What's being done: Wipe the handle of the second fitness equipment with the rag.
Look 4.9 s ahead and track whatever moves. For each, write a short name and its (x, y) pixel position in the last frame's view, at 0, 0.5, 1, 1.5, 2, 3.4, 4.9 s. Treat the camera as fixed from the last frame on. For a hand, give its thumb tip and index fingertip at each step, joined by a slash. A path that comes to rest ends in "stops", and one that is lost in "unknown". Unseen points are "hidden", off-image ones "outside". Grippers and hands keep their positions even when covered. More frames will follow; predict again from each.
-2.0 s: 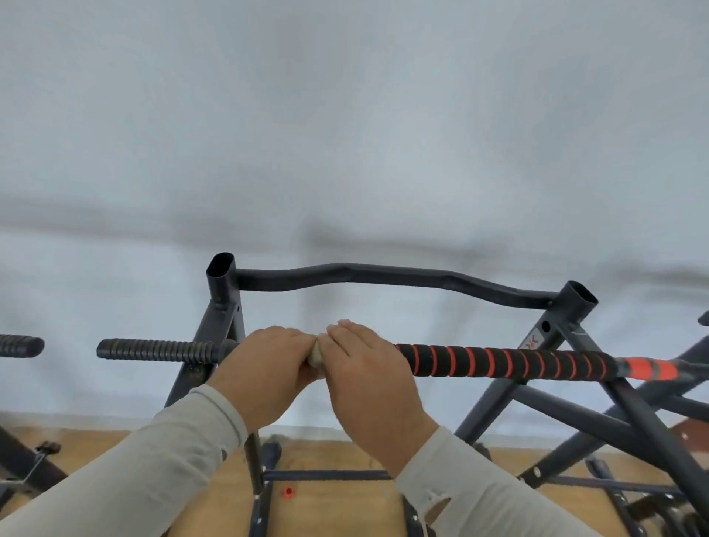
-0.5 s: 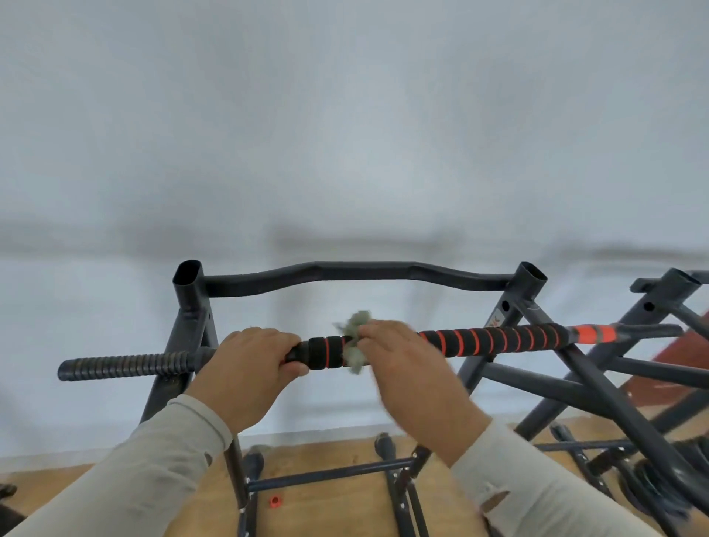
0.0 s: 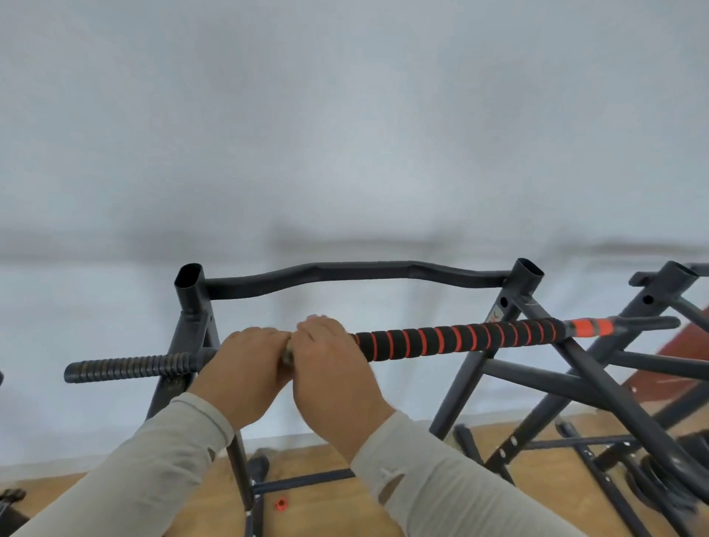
green rag: (288, 352) (342, 333) (422, 328) (333, 339) (370, 331) (313, 335) (156, 356)
left hand: (300, 352)/(291, 365) (309, 356)/(301, 356) (310, 354)/(302, 353) (312, 355)/(305, 355) (310, 354)/(303, 351) (267, 361)/(267, 325) (63, 388)/(82, 380)
right hand: (307, 371)/(296, 368) (364, 348)/(347, 351) (433, 345)/(420, 331) (356, 361)/(333, 352) (391, 346)/(375, 353) (337, 317)/(316, 315) (171, 349)/(158, 368)

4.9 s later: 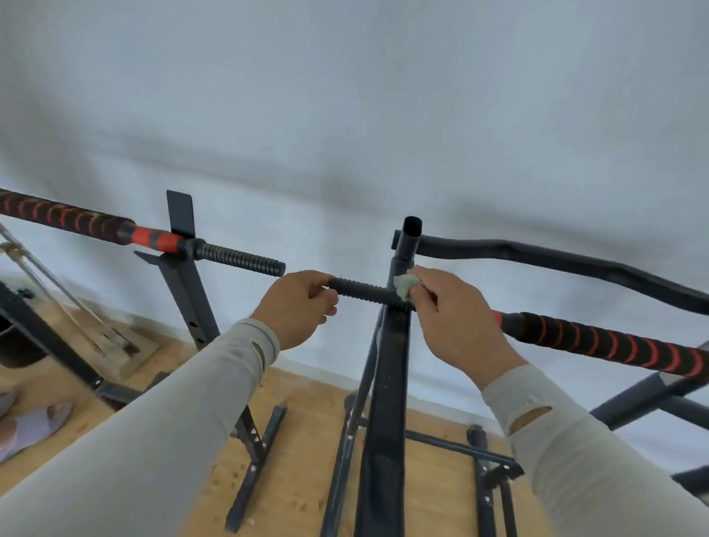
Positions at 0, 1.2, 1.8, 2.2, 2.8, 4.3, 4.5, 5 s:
green rag: (405, 286) (347, 284) (348, 281) (403, 290) (421, 293) (412, 289) (361, 278) (459, 287)
left hand: (329, 290)/(338, 288) (329, 289)/(340, 281) (332, 287)/(342, 279) (334, 288)/(339, 274) (334, 289)/(337, 272) (337, 274)/(346, 278) (334, 269)/(344, 277) (333, 273)/(343, 273)
right hand: (419, 283)/(405, 295) (361, 301)/(355, 294) (361, 294)/(350, 291) (426, 294)/(414, 301) (446, 311)/(431, 300) (425, 308)/(420, 298) (374, 293)/(365, 290) (460, 291)/(469, 301)

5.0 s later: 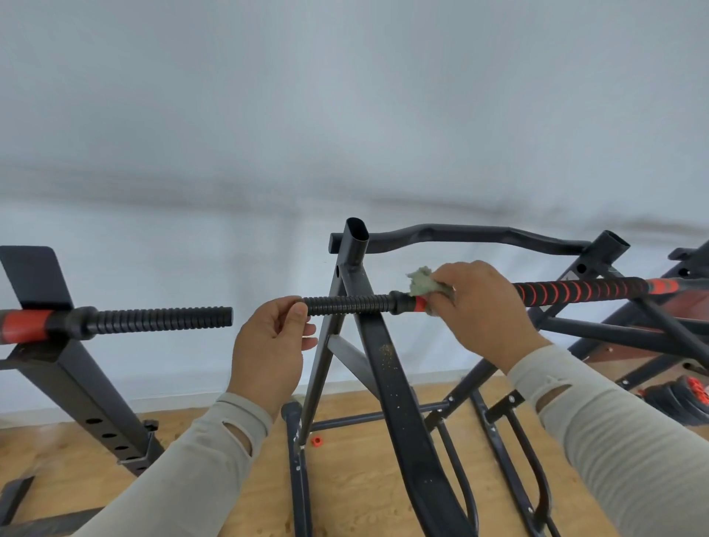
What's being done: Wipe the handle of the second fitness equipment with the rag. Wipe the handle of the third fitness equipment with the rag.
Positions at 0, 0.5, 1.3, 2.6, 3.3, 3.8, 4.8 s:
green rag: (428, 286) (317, 319) (344, 316) (324, 324) (291, 377) outside hidden
left hand: (294, 304)/(303, 300) (306, 325)/(308, 307) (306, 330)/(305, 313) (307, 334)/(305, 317) (291, 382)/(269, 344) unknown
right hand: (430, 289)/(440, 297) (331, 319)/(321, 310) (364, 319)/(353, 322) (345, 331)/(324, 325) (301, 346)/(286, 364) unknown

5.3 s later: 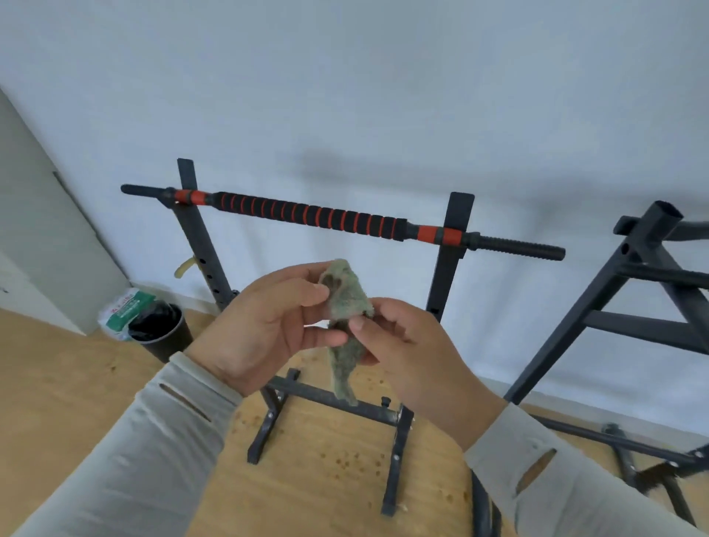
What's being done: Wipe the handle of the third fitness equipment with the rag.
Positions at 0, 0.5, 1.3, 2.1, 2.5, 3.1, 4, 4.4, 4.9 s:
green rag: (347, 319) (405, 287) (409, 252) (389, 245) (400, 234) (440, 235) (554, 207) (492, 238) (518, 245)
left hand: (320, 287)/(349, 275) (399, 259)/(397, 274) (413, 227)/(417, 234) (394, 222)/(398, 224) (365, 202)/(371, 203) (425, 208)/(420, 220) (446, 214)/(441, 203) (447, 230)/(431, 234) (443, 236)/(425, 240)
right hand: (358, 317)/(346, 317) (419, 259)/(423, 262) (417, 231)/(404, 233) (411, 224)/(398, 227) (458, 227)/(442, 223) (462, 227)/(471, 243) (570, 190)/(553, 188) (482, 238)/(491, 232) (523, 249)/(516, 248)

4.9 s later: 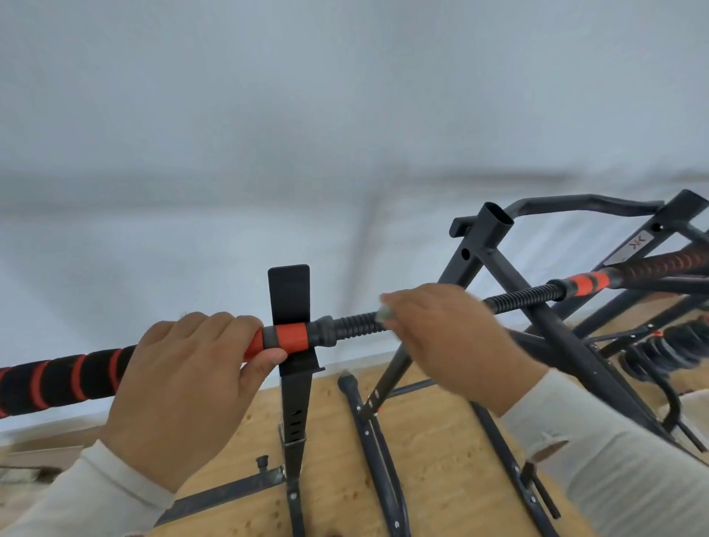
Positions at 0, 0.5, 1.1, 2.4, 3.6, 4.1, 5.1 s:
green rag: (384, 314) (390, 315) (373, 326) (181, 314) outside (87, 357) (90, 364)
left hand: (277, 350)/(248, 347) (271, 348)/(245, 342) (275, 367)/(258, 346) outside outside outside outside
right hand: (392, 322)/(382, 316) (394, 320)/(385, 291) (376, 329)/(360, 296) (190, 293)/(200, 241) outside (103, 398)/(110, 343) (147, 426)/(109, 360)

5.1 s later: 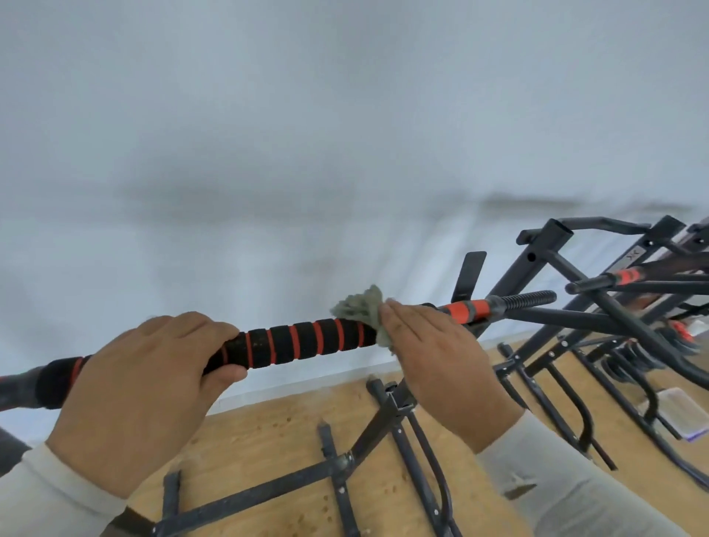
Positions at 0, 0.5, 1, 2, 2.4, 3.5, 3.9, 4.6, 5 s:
green rag: (367, 312) (403, 323) (290, 340) (356, 318) (379, 327) (388, 317) (318, 328) (353, 324) (398, 298)
left hand: (235, 363)/(226, 349) (208, 385)/(200, 338) (205, 377)/(191, 353) (202, 373)/(195, 349) (203, 375)/(191, 349) (298, 344)/(281, 328) (283, 366)/(268, 349) (287, 361)/(278, 338) (291, 355)/(278, 331)
right hand: (409, 352)/(388, 307) (396, 329)/(396, 298) (304, 344)/(299, 320) (387, 340)/(357, 308) (375, 330)/(377, 302) (395, 331)/(384, 302) (341, 343)/(317, 325) (380, 333)/(356, 312) (406, 310)/(399, 302)

